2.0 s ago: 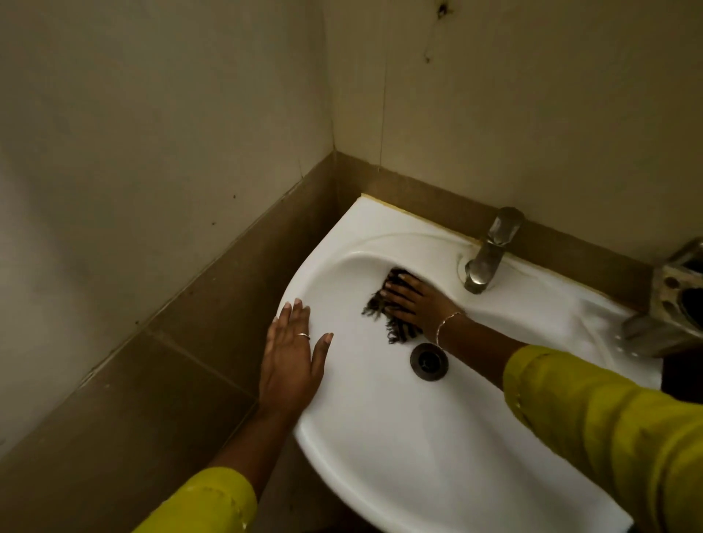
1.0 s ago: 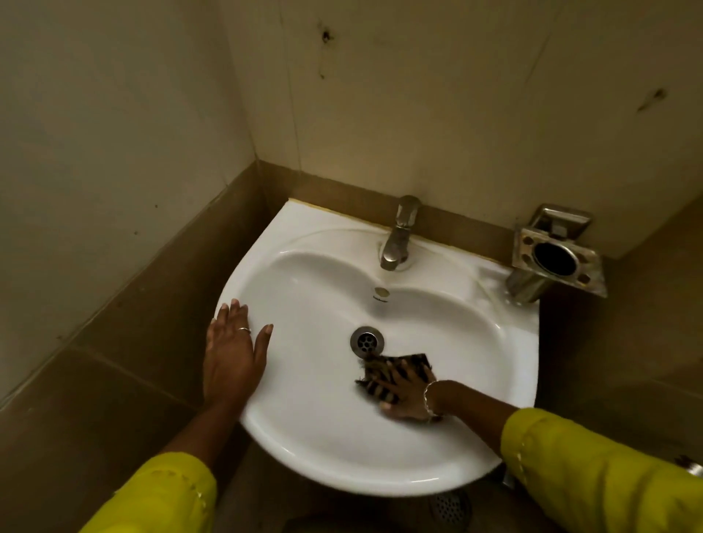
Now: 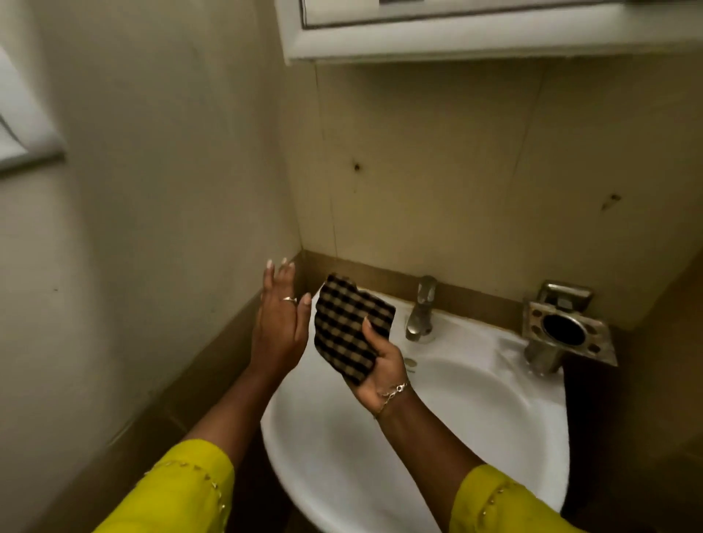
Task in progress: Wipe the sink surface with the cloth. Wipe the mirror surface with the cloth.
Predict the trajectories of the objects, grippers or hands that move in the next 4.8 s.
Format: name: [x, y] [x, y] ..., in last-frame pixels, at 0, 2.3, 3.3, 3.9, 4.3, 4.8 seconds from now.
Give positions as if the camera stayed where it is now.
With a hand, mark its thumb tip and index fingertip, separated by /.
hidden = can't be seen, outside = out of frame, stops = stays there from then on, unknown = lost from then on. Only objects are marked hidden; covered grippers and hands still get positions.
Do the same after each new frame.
left hand: [306, 289]/[290, 261] outside outside outside outside outside

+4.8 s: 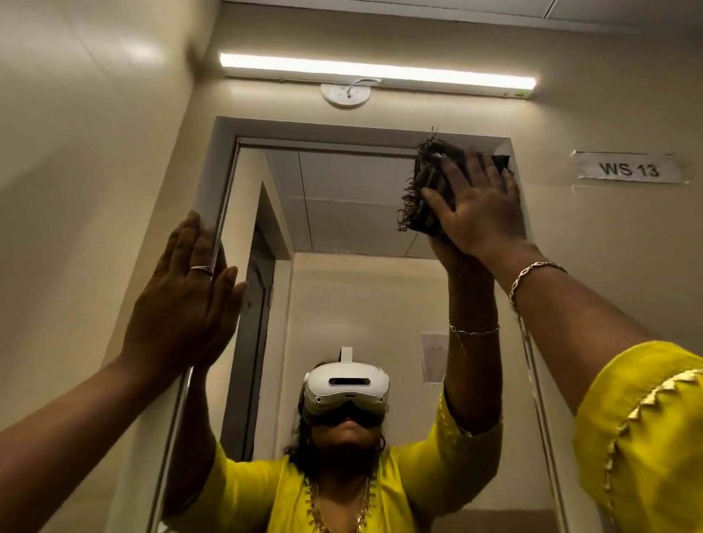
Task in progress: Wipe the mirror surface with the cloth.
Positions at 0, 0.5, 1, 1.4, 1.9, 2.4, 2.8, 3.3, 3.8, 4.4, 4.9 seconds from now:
black and tan checkered cloth: [456, 189] [362, 210] [260, 213] [329, 219] [457, 234] [444, 250] [312, 253] [263, 252] [384, 267] [491, 275] [300, 279]
left hand: [239, 274]/[210, 223] [245, 275]/[209, 223] [229, 263]/[200, 219] [251, 275]/[206, 219] [247, 302]/[204, 246] [238, 341]/[195, 283] [238, 343]/[195, 283] [221, 335]/[180, 275] [223, 348]/[191, 292] [237, 343]/[186, 284] [232, 342]/[179, 283]
right hand: [426, 189]/[443, 152] [323, 206]/[350, 165] [214, 214]/[232, 169] [290, 223]/[305, 177] [426, 237]/[436, 194] [406, 251]/[432, 207] [265, 252]/[297, 202] [219, 260]/[237, 207] [344, 272]/[359, 224] [447, 271]/[475, 231] [249, 281]/[278, 231]

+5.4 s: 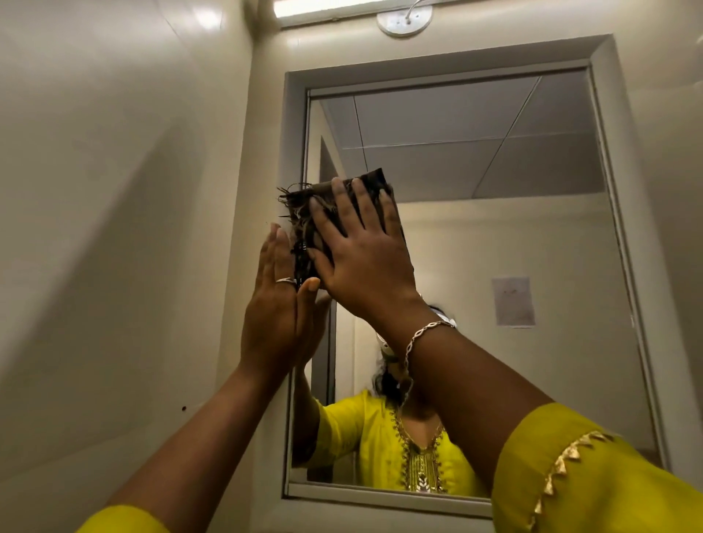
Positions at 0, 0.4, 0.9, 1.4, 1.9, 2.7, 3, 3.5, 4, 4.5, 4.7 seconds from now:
black and tan checkered cloth: [346, 229] [445, 230] [588, 215] [547, 255] [371, 250] [405, 256] [492, 257] [605, 253] [472, 280] [337, 291] [338, 291]
left hand: [318, 274]/[283, 230] [330, 284]/[281, 237] [327, 285]/[295, 276] [327, 283]/[279, 253] [318, 275]/[282, 235] [331, 279]/[282, 235] [335, 282]/[289, 236] [329, 306]/[286, 256] [325, 326]/[285, 280] [310, 337]/[285, 291] [314, 339]/[283, 290]
right hand: [313, 243]/[318, 200] [414, 243]/[418, 198] [549, 224]/[558, 176] [498, 257]/[529, 212] [330, 257]/[350, 214] [366, 268]/[378, 220] [451, 267]/[463, 216] [557, 258]/[575, 208] [426, 281]/[450, 232] [297, 301]/[308, 256] [301, 304]/[310, 259]

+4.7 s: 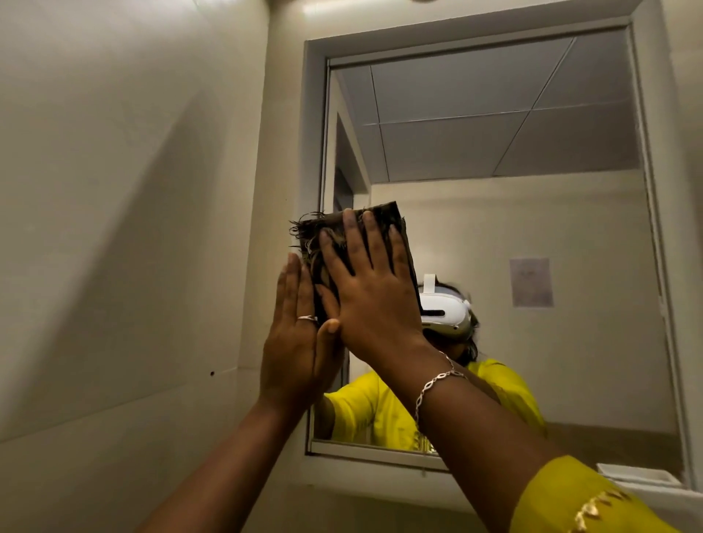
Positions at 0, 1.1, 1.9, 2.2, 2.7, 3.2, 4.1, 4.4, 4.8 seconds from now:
black and tan checkered cloth: [358, 264] [642, 274] [424, 297] [364, 294] [405, 301] [582, 329] [499, 345] [406, 336] [358, 330]
left hand: [337, 308]/[305, 262] [350, 312]/[306, 267] [345, 315]/[304, 267] [331, 312]/[304, 266] [343, 312]/[304, 266] [351, 325]/[301, 276] [346, 338]/[298, 288] [335, 333]/[303, 288] [328, 345]/[304, 301]
right hand: [322, 276]/[330, 232] [587, 276]/[617, 217] [379, 300]/[401, 249] [330, 306]/[340, 255] [372, 318]/[378, 263] [540, 334]/[549, 276] [445, 346]/[474, 290] [363, 344]/[383, 287] [324, 345]/[329, 293]

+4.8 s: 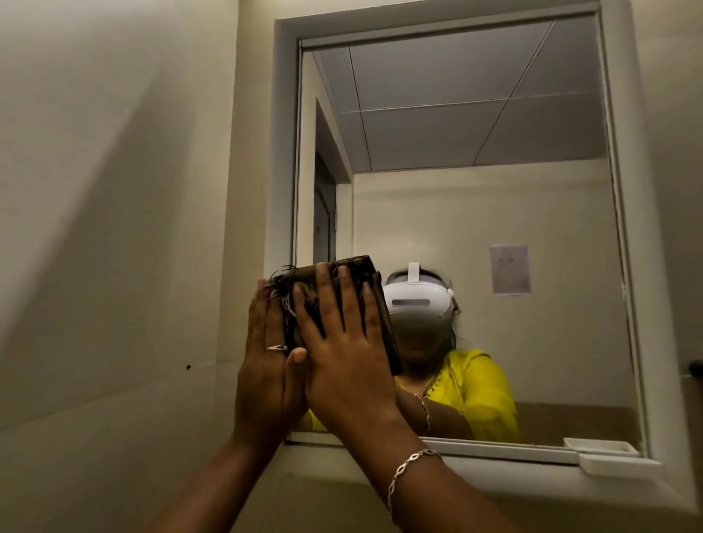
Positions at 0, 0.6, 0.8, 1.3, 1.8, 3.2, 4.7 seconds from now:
black and tan checkered cloth: [335, 319] [433, 343] [503, 349] [615, 342] [578, 376] [392, 407] outside
left hand: [304, 334]/[280, 291] [316, 362]/[270, 309] [309, 364]/[269, 314] [309, 371]/[271, 324] [303, 382]/[270, 333] [331, 401]/[294, 346] [572, 513]/[523, 414]
right hand: [301, 334]/[306, 282] [396, 363]/[400, 303] [462, 361]/[468, 302] [560, 346]/[591, 287] [514, 374]/[558, 321] [392, 431]/[346, 421] outside/[672, 461]

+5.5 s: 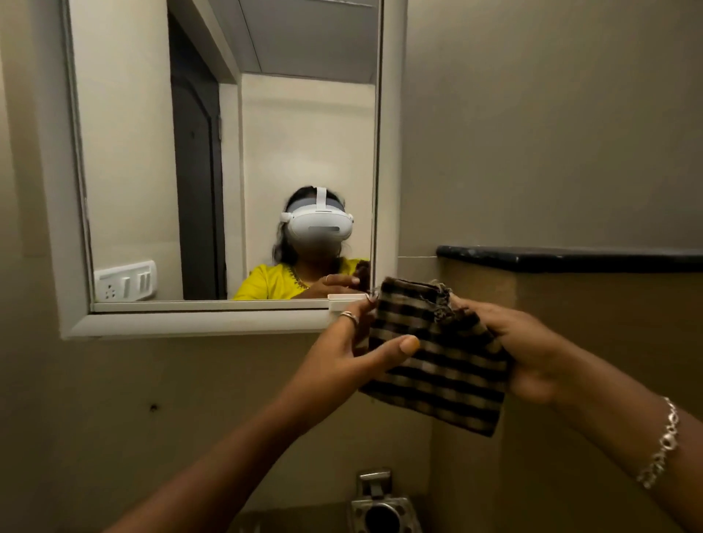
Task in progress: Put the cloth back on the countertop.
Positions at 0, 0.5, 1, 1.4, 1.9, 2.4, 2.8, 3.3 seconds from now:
black and tan checkered cloth: [437, 354] [419, 421] [433, 340] [484, 245] [527, 182] [535, 235] [547, 242] [539, 245]
left hand: [422, 347]/[396, 295] [384, 366]/[390, 372] [392, 319]/[413, 297] [447, 225]/[437, 217] [511, 181]/[510, 174] [511, 237]/[507, 226] [530, 238]/[521, 233] [535, 253]/[521, 217]
right hand: [445, 304]/[423, 307] [447, 386]/[408, 379] [466, 294]/[437, 284] [516, 199]/[509, 205] [570, 162]/[543, 158] [566, 234]/[549, 224] [572, 238]/[552, 242] [548, 236]/[541, 239]

